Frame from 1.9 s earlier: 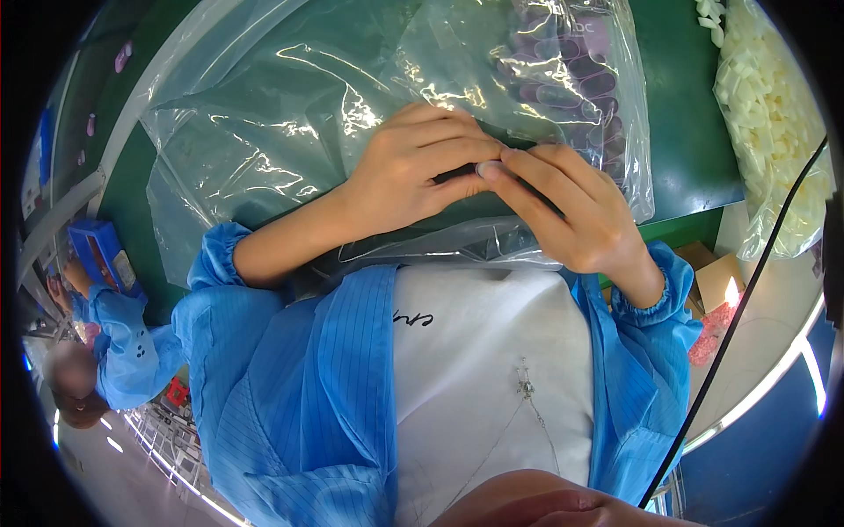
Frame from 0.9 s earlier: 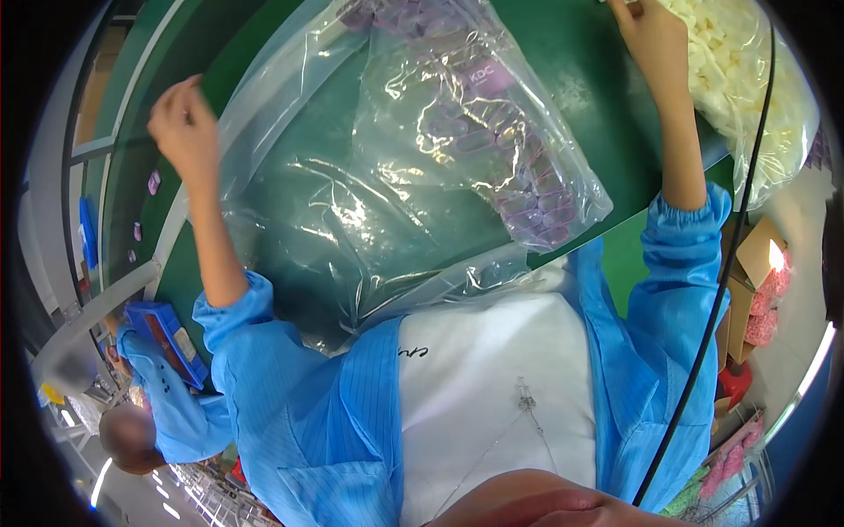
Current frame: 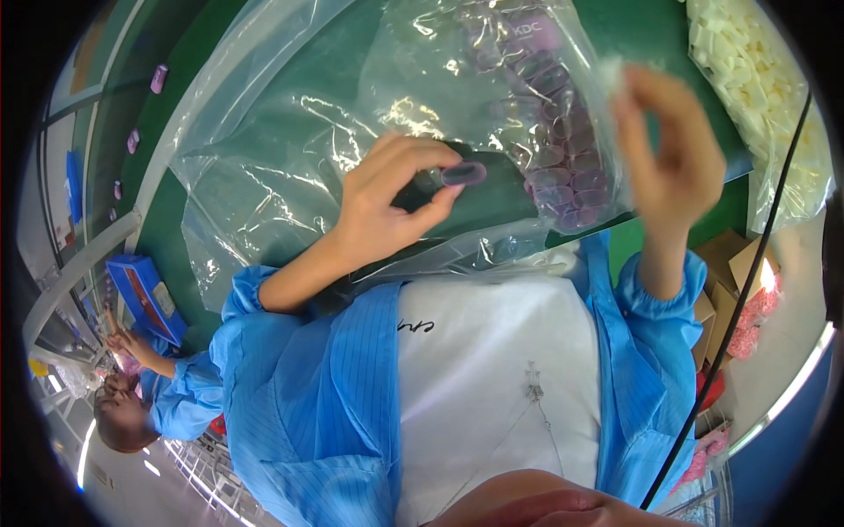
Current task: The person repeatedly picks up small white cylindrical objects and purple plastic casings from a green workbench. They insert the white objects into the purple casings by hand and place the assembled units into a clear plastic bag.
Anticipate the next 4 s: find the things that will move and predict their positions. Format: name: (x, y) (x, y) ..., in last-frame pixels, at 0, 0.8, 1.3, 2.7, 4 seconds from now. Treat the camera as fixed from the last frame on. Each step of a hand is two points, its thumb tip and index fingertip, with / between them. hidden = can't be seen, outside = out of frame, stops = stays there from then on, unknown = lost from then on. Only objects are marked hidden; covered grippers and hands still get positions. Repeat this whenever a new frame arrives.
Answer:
purple plastic casing: (459, 175) (493, 197) (502, 192) (157, 109) (157, 109)
small white insert: (611, 76) (499, 198) (506, 196) hidden hidden
left hand: (453, 182)/(453, 158) (487, 203)/(501, 184) (486, 205)/(503, 181) (445, 89)/(438, 60) (505, 204)/(513, 164)
right hand: (603, 101)/(610, 76) (534, 224)/(517, 195) (552, 223)/(532, 191) outside (536, 221)/(528, 197)

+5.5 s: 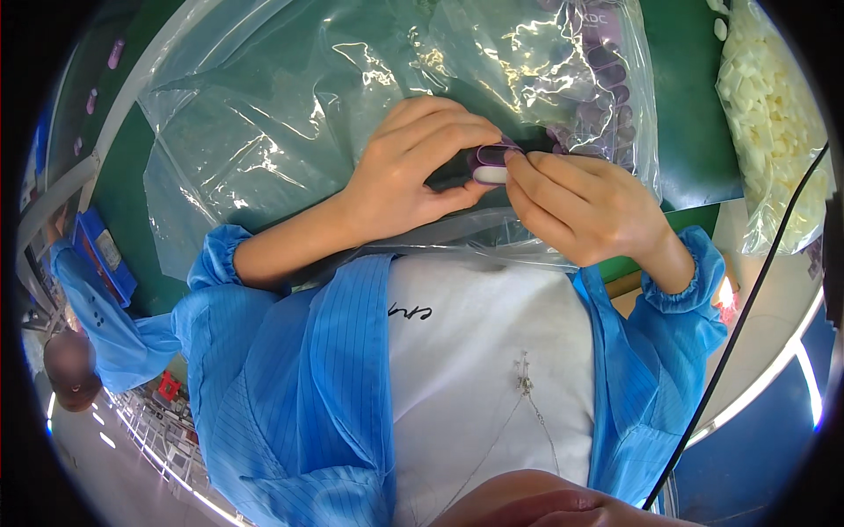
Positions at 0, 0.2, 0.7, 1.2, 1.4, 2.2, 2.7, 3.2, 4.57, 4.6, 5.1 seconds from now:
purple plastic casing: (489, 171) (491, 168) (459, 180) outside outside outside stops
purple plastic casing: (494, 153) (492, 147) (531, 162) (531, 162) (531, 162) (487, 167) (482, 168) (494, 166) (166, 13) (147, 40) (147, 40)
small white insert: (491, 174) (486, 170) (433, 188) hidden hidden hidden hidden hidden hidden hidden hidden
small white insert: hidden hidden hidden (676, 28) (676, 64) (494, 170) (493, 172) (502, 169) hidden hidden hidden
left hand: (472, 177)/(495, 136) (472, 180)/(480, 133) (432, 189)/(424, 158) outside outside (491, 176)/(501, 154) (493, 180)/(501, 158) (499, 175)/(511, 155) outside unknown
right hand: (533, 195)/(528, 182) (524, 197)/(523, 181) (684, 54)/(687, 38) (674, 22)/(687, 26) (668, 63)/(681, 70) (506, 194)/(516, 174) (507, 195)/(515, 178) (517, 197)/(524, 178) (729, 81)/(731, 85) (729, 82)/(731, 87) (718, 82)/(725, 79)

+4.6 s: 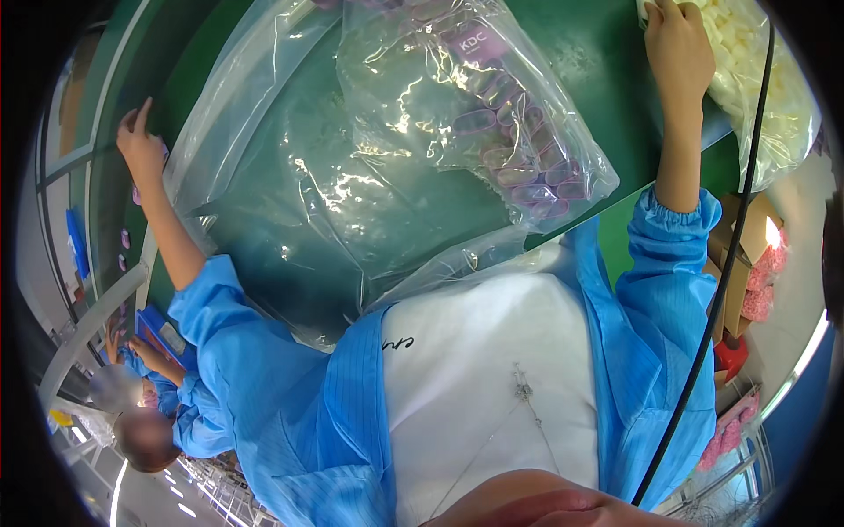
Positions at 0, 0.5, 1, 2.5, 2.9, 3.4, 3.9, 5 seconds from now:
purple plastic casing: hidden hidden (444, 209) (430, 222) (428, 227) (158, 184) (161, 108) (145, 158)
small white insert: hidden hidden (469, 232) (481, 201) (476, 201) (218, 126) (166, 102) hidden
left hand: (142, 128)/(147, 102) (442, 153)/(430, 123) (447, 216)/(449, 192) (477, 216)/(478, 196) (480, 216)/(477, 199) (222, 139)/(202, 107) (158, 111)/(156, 97) outside
right hand: (654, 7)/(660, 11) (649, 14)/(654, 7) (497, 236)/(486, 218) (500, 212)/(491, 199) (495, 210)/(484, 201) (591, 150)/(590, 126) (644, 28)/(646, 19) outside

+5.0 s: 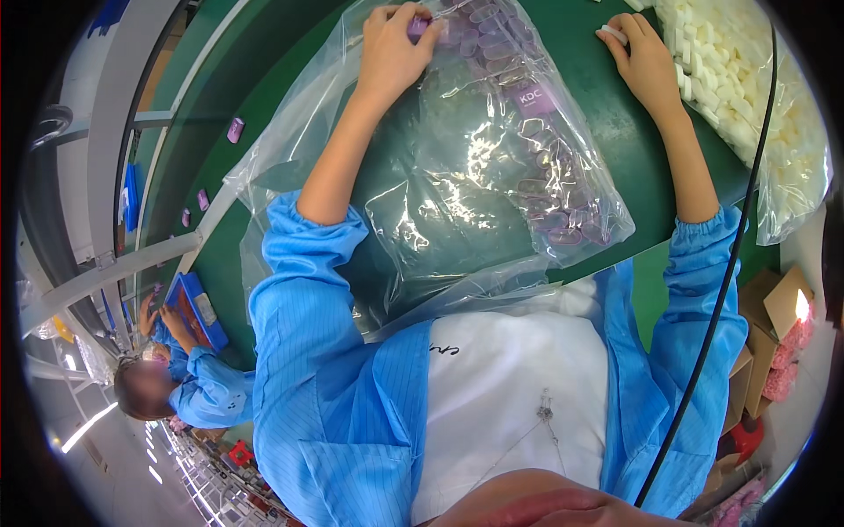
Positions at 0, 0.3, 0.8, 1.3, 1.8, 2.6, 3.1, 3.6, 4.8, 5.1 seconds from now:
purple plastic casing: (419, 26) (379, 97) (469, 221) (461, 220) (461, 224) (475, 220) (472, 223) (258, 99) (255, 117) (255, 117)
purple plastic casing: hidden (427, 93) (427, 93) (427, 93) (427, 93) (427, 93) (427, 93) (427, 93) (462, 111) (437, 132)
small white insert: (615, 34) (624, 49) (483, 231) (472, 224) (470, 226) (483, 228) (482, 231) hidden hidden hidden
small white insert: hidden hidden hidden hidden hidden hidden hidden hidden (608, 77) (577, 161)
left hand: (437, 30)/(422, 14) (400, 99)/(382, 69) (477, 238)/(484, 214) (480, 235)/(485, 211) (481, 237)/(484, 211) (481, 242)/(489, 211) (482, 245)/(487, 216) (257, 96)/(264, 81) (470, 103)/(450, 87) (458, 146)/(448, 129)
right hand: (601, 31)/(612, 25) (614, 52)/(626, 50) (488, 243)/(492, 230) (490, 237)/(481, 220) (485, 237)/(488, 226) (509, 245)/(494, 221) (508, 248)/(496, 229) (607, 70)/(609, 59) (598, 87)/(615, 81) (559, 176)/(575, 157)

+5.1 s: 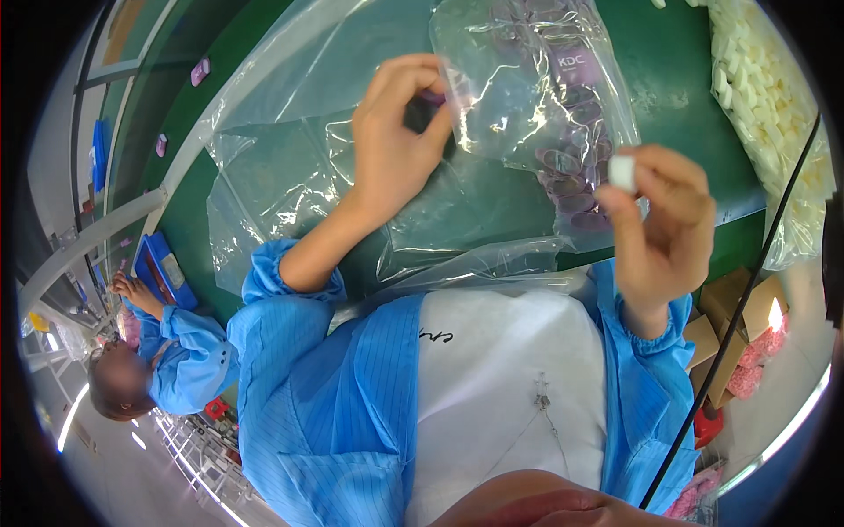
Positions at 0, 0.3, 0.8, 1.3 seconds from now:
purple plastic casing: (440, 95) (485, 189) (489, 190) (497, 196)
small white insert: (622, 174) (486, 206) (481, 197) (488, 205)
left hand: (461, 110)/(452, 88) (482, 199)/(483, 154) (487, 203)/(495, 164) (491, 210)/(502, 178)
right hand: (594, 183)/(624, 172) (510, 221)/(506, 206) (498, 219)/(498, 212) (503, 219)/(507, 214)

